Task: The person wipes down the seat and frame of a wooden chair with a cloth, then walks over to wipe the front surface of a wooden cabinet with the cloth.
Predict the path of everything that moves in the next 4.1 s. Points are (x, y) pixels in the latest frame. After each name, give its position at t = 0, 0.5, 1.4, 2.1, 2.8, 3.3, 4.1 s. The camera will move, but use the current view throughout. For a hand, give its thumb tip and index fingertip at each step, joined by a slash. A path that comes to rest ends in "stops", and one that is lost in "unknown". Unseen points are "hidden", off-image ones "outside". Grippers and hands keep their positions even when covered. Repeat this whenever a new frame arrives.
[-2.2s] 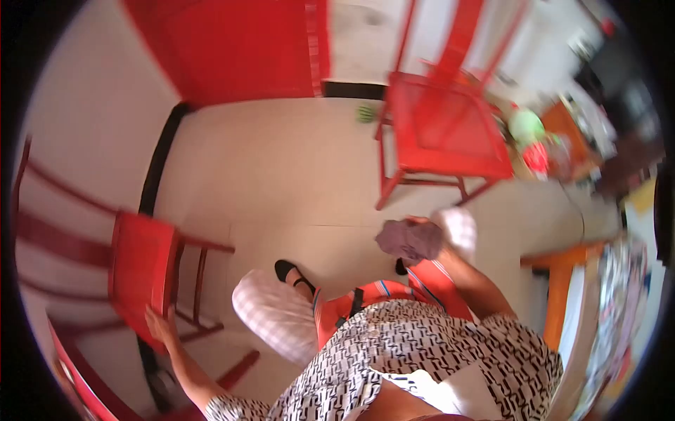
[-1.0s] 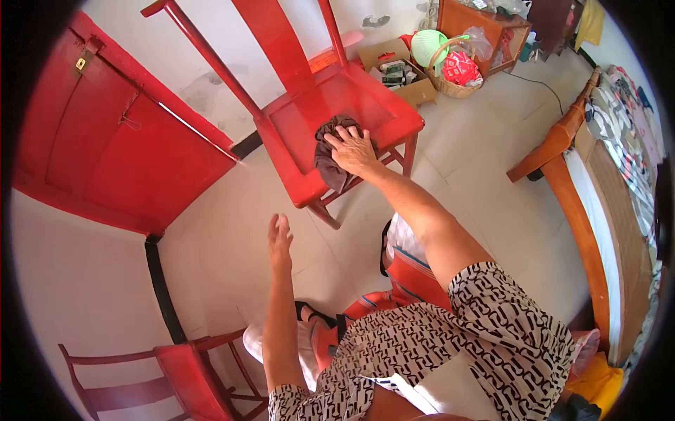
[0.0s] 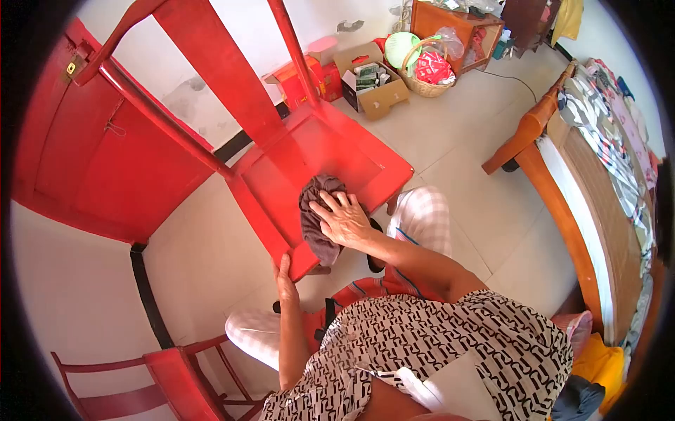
dark brown cloth: (324, 218) (349, 241) (328, 180) (287, 219) (285, 215) (301, 218) (333, 233)
red wooden chair: (308, 168) (321, 224) (316, 280) stops
left hand: (284, 255)/(279, 248) (305, 268)/(278, 262) (311, 259)/(291, 251) (308, 259)/(281, 249) (310, 262)/(289, 252) (310, 260)/(290, 251) (303, 254)/(290, 248)
right hand: (325, 222)/(315, 202) (349, 252)/(336, 236) (322, 173)/(315, 155) (285, 243)/(268, 238) (277, 229)/(259, 222) (302, 236)/(284, 230) (335, 249)/(318, 243)

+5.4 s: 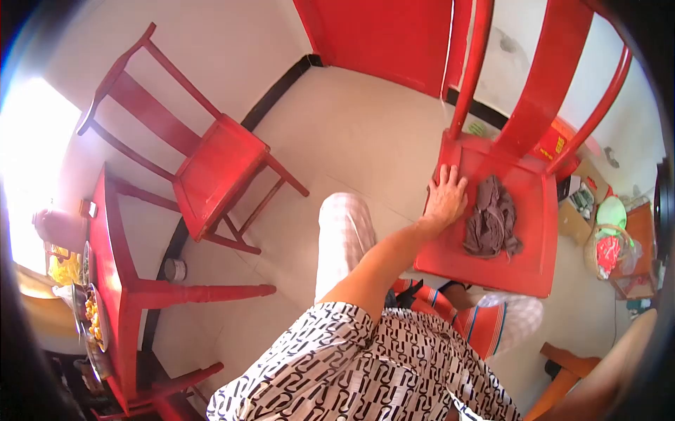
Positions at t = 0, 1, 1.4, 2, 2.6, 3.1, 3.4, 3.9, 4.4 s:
dark brown cloth: (491, 219) (491, 219) (488, 217) (526, 205) (476, 234) (464, 229) (464, 217) (477, 184) (479, 174)

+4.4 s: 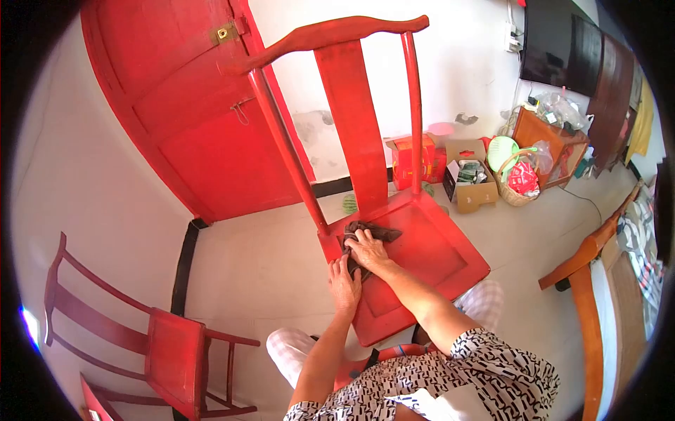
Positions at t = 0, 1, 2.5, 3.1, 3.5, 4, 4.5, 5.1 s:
dark brown cloth: (365, 240) (405, 227) (337, 69) (368, 41) (254, 86) (333, 211) (417, 246) (417, 245)
right hand: (354, 251)/(349, 243) (409, 239)/(408, 230) (345, 34)/(345, 26) (346, 14)/(341, 7) (237, 76)/(225, 67) (331, 223)/(322, 224) (433, 266)/(428, 255) (434, 269)/(429, 257)

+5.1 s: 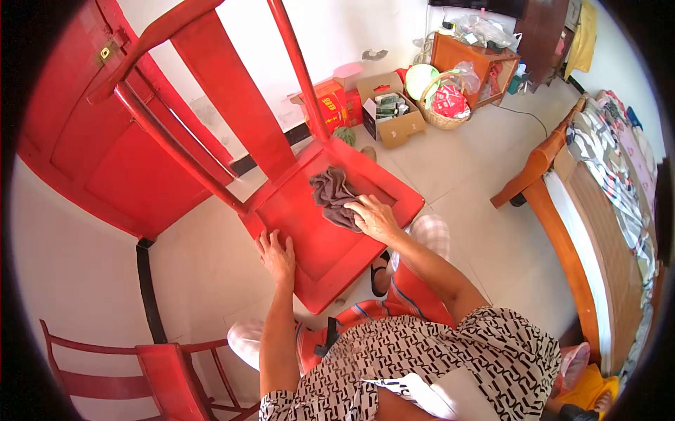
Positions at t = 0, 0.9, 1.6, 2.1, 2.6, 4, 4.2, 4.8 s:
dark brown cloth: (336, 196) (327, 175) (335, 156) (378, 192) (336, 250) (335, 208) stops
right hand: (358, 216)/(349, 205) (339, 179)/(333, 164) (344, 154)/(348, 141) (390, 189)/(393, 174) (332, 284)/(328, 273) (329, 213)/(326, 203) stops

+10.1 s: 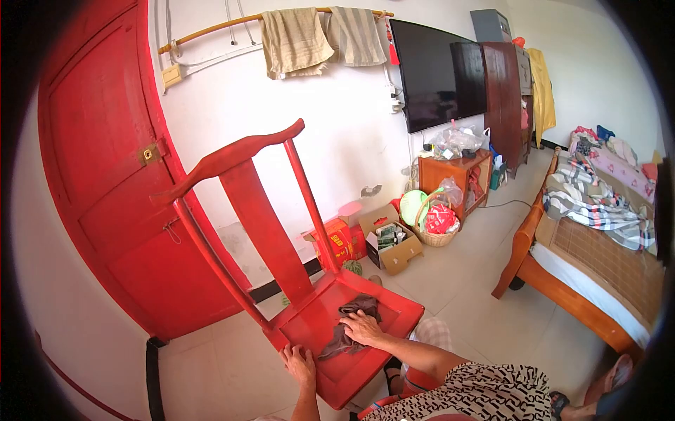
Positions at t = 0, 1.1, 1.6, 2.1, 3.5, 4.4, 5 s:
dark brown cloth: (351, 324) (347, 333) (337, 309) (306, 320) (290, 338) (387, 326) (369, 301)
red wooden chair: (327, 315) (325, 325) (325, 332) (326, 327) (323, 326) (330, 329) (329, 330)
left hand: (309, 353)/(300, 349) (295, 351)/(280, 351) (294, 353)/(290, 358) (296, 354)/(291, 359) (272, 356)/(285, 359) (294, 354)/(288, 356) (295, 357)/(289, 358)
right hand: (346, 328)/(342, 320) (347, 329)/(340, 311) (326, 306)/(326, 288) (301, 322)/(296, 308) (285, 346)/(275, 336) (389, 329)/(379, 319) (365, 293)/(364, 277)

